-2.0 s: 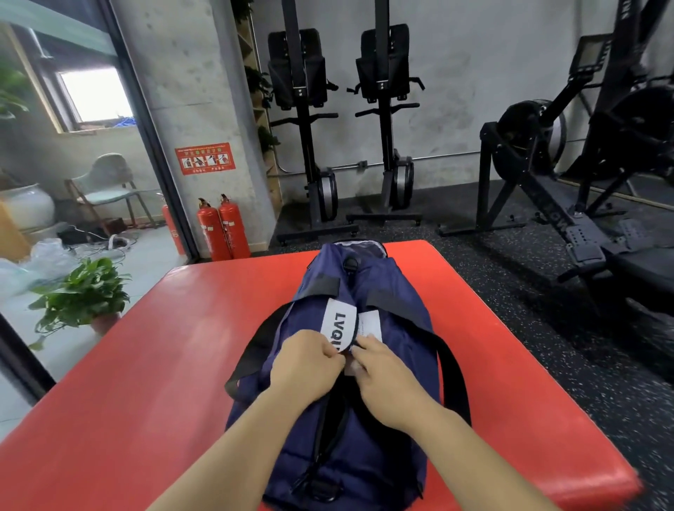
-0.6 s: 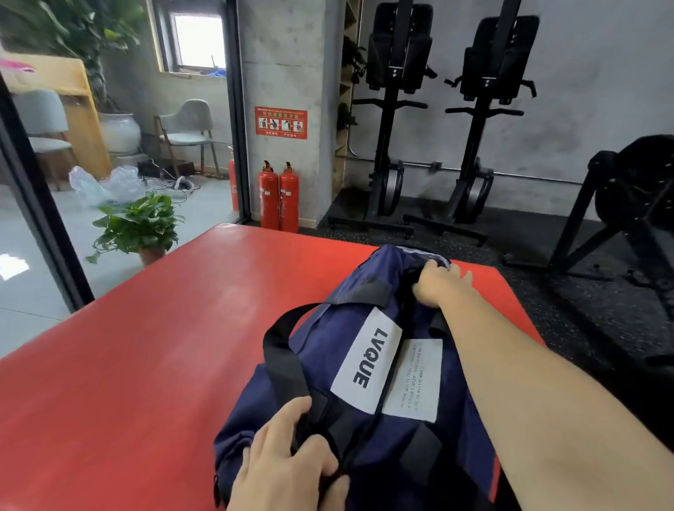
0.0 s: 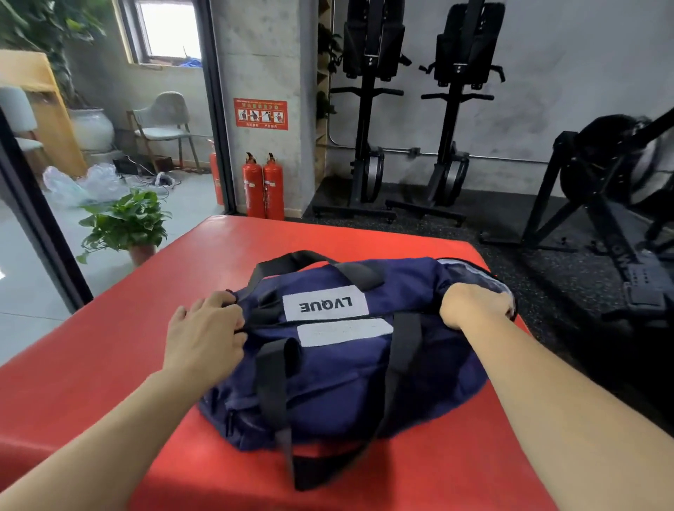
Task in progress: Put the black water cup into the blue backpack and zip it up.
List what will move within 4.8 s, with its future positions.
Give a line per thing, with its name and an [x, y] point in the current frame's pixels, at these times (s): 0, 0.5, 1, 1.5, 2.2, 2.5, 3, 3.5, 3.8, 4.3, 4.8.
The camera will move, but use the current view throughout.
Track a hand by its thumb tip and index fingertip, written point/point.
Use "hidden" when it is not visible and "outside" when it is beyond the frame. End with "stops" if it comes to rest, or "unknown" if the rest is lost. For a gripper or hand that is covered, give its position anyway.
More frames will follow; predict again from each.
navy blue duffel bag: [353, 350] [355, 370] [341, 363] [340, 351] [349, 355] [355, 347] [351, 354] [360, 365] [358, 365] [368, 367] [392, 381]
left hand: [240, 331]/[239, 329] [228, 307]/[242, 287] [207, 291]/[202, 305] [197, 287]/[200, 292] [217, 254]/[223, 260] [214, 237]/[238, 234] [206, 270]/[225, 267] [331, 263]/[340, 260] [301, 266]/[308, 277] [313, 281]/[321, 284] [404, 272]/[413, 273]
right hand: [450, 311]/[458, 300] [468, 357]/[479, 356] [239, 286]/[236, 289] [208, 273]/[218, 279] [235, 226]/[236, 232] [264, 226]/[263, 231] [336, 239]/[339, 248] [360, 251]/[361, 258] [443, 252]/[446, 261] [486, 262]/[489, 274] [523, 286]/[515, 303]

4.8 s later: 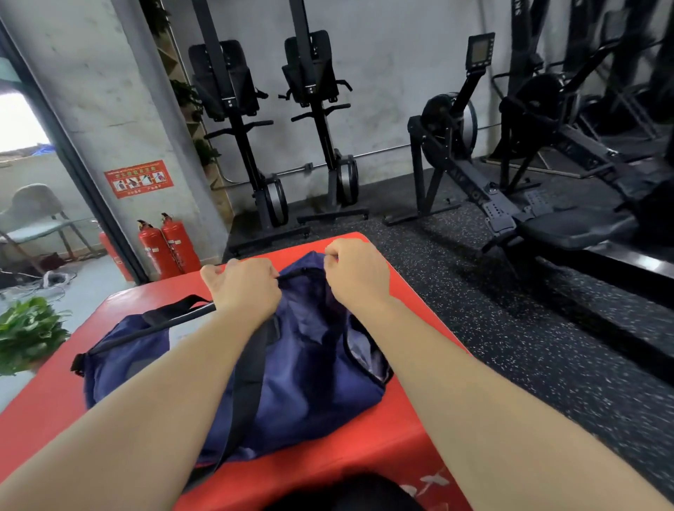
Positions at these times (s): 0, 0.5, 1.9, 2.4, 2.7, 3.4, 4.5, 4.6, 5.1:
navy blue duffel bag: [258, 363] [245, 373] [245, 373] [245, 373] [245, 373] [245, 373] [236, 376] [234, 375] [259, 362]
black water cup: hidden outside outside outside outside outside [427, 278] [415, 269] [370, 281]
left hand: [261, 279]/[272, 277] [421, 301]/[431, 291] outside outside outside outside [394, 336]/[358, 281] [364, 327]/[346, 282] [298, 282]/[295, 289]
right hand: [338, 256]/[336, 269] [464, 295]/[453, 280] outside outside outside [656, 390]/outside [409, 252]/[450, 225] [399, 245]/[437, 213] [355, 287]/[377, 246]

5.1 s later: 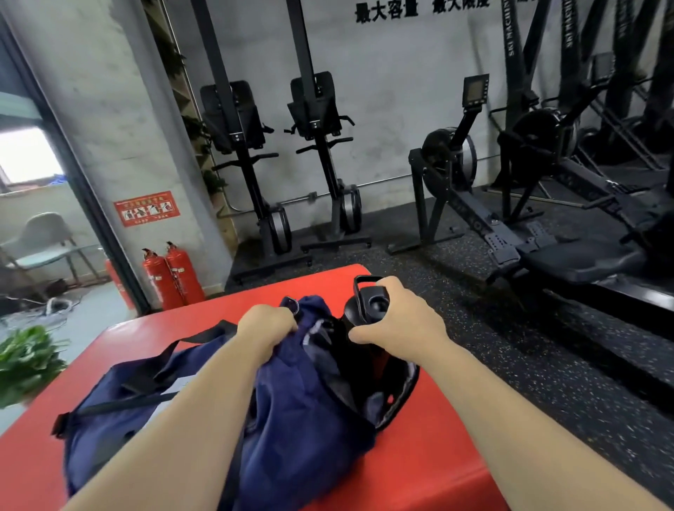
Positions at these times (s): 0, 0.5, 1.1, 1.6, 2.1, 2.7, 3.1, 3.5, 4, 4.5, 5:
navy blue duffel bag: [247, 411] [242, 396] [238, 395] [252, 392] [239, 385] [239, 383] [243, 369] [240, 367] [240, 368] [264, 360] [256, 370]
black water cup: [364, 327] [339, 329] [317, 326] [326, 330] [330, 336] [334, 345] stops
left hand: [291, 324]/[288, 331] [305, 280]/[302, 298] [304, 293]/[293, 302] [314, 289]/[307, 290] [324, 293]/[322, 293] [312, 295]/[309, 301] [323, 299]/[315, 292] [321, 293]/[312, 296] [326, 292]/[313, 301] [334, 301]/[319, 304] [327, 295]/[339, 300]
right hand: [348, 333]/[372, 289] [319, 344]/[344, 311] [302, 336]/[329, 309] [318, 340]/[334, 317] [321, 346]/[329, 313] [334, 339]/[342, 340] [340, 314]/[348, 327] [329, 310]/[322, 317] [322, 316]/[338, 324] [339, 290]/[345, 299] [334, 291]/[341, 305]

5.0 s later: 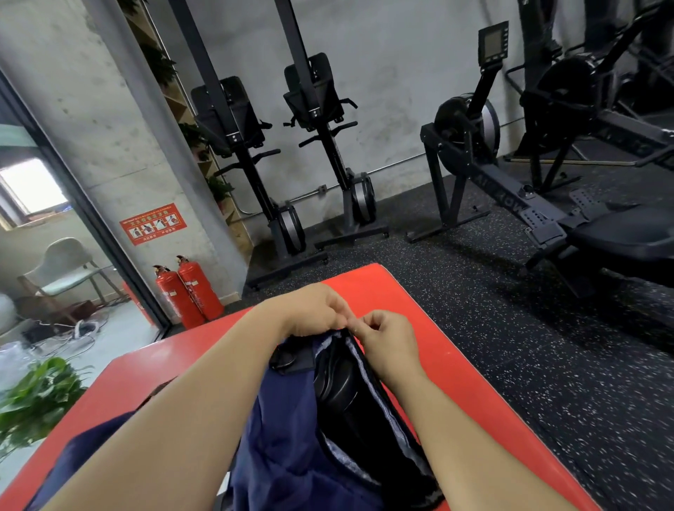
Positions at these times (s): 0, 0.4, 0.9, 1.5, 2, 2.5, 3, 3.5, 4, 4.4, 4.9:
navy blue duffel bag: [253, 437] [254, 451] [253, 451] [235, 477] [226, 488] outside outside outside [246, 493] [245, 484] [240, 491]
left hand: [337, 323]/[354, 328] [352, 326]/[356, 323] [354, 324]/[354, 321] [339, 334]/[343, 341] [342, 322]/[346, 332] [314, 388]/[299, 375] [331, 374]/[328, 386] [336, 316]/[348, 322] [359, 365]/[364, 359] [370, 353]/[367, 352] [371, 349]/[369, 356]
right hand: [346, 317]/[357, 336] [364, 339]/[348, 333] [335, 347]/[328, 345] [349, 334]/[345, 344] [357, 335]/[348, 339] [387, 432]/[401, 444] [358, 442]/[354, 436] [387, 389]/[390, 406] [364, 355]/[362, 362] [392, 372]/[374, 346] [362, 342]/[354, 346]

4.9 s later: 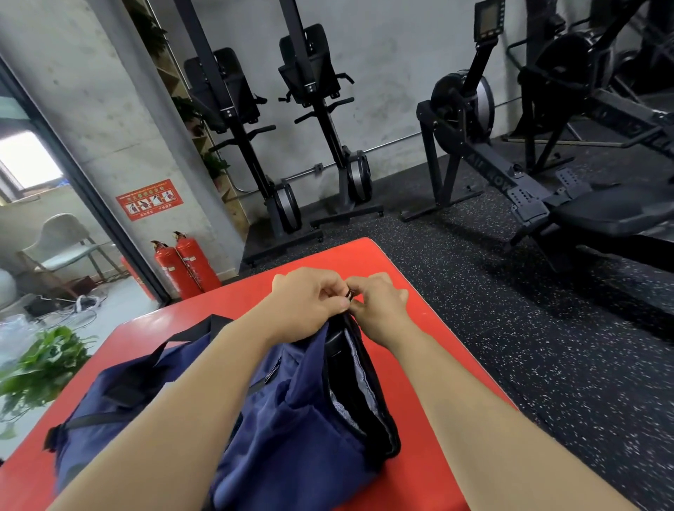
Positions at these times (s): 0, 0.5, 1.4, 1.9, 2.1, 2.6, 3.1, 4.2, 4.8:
navy blue duffel bag: [237, 411] [223, 420] [212, 434] [215, 425] [210, 438] [220, 433] [232, 426] [223, 418] [237, 415]
left hand: [348, 297]/[346, 303] [348, 346]/[350, 347] [316, 313]/[303, 320] [323, 312]/[306, 320] [329, 317]/[317, 325] [146, 415]/[181, 383] [56, 474]/[82, 405] [18, 433]/[30, 423] [87, 507]/outside
right hand: [342, 296]/[335, 299] [354, 294]/[333, 296] [360, 390]/[360, 400] [415, 492]/[413, 488] [389, 443]/[394, 436] [298, 367]/[281, 335] [263, 394]/[255, 358] [332, 270]/[325, 265] outside

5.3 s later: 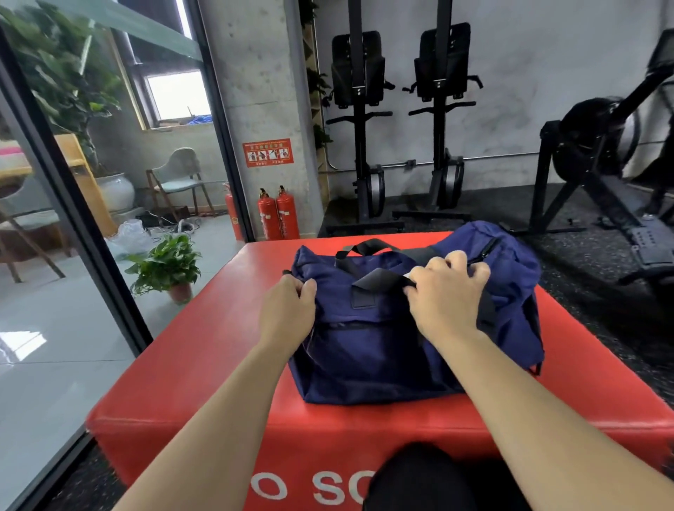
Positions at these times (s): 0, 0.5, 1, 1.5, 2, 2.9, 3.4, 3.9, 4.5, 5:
navy blue duffel bag: [411, 316] [412, 316] [412, 318] [412, 318] [404, 320] [401, 300] [417, 297] [416, 302] [441, 292] [447, 291]
left hand: [305, 279]/[300, 302] [306, 286]/[295, 300] [308, 276]/[293, 305] [299, 303]/[292, 328] [308, 284]/[276, 281] [363, 273]/[356, 264] [389, 261]/[386, 262] [330, 287]/[351, 260] [416, 280]/[386, 285] [428, 268]/[402, 283]
right hand: [411, 289]/[417, 283] [309, 331]/[335, 334] [334, 320]/[336, 340] [368, 331]/[371, 338] [474, 283]/[488, 280] [477, 227]/[472, 213] [460, 221]/[450, 219] [436, 335]/[442, 307] [522, 271]/[515, 268] [431, 334]/[445, 329]

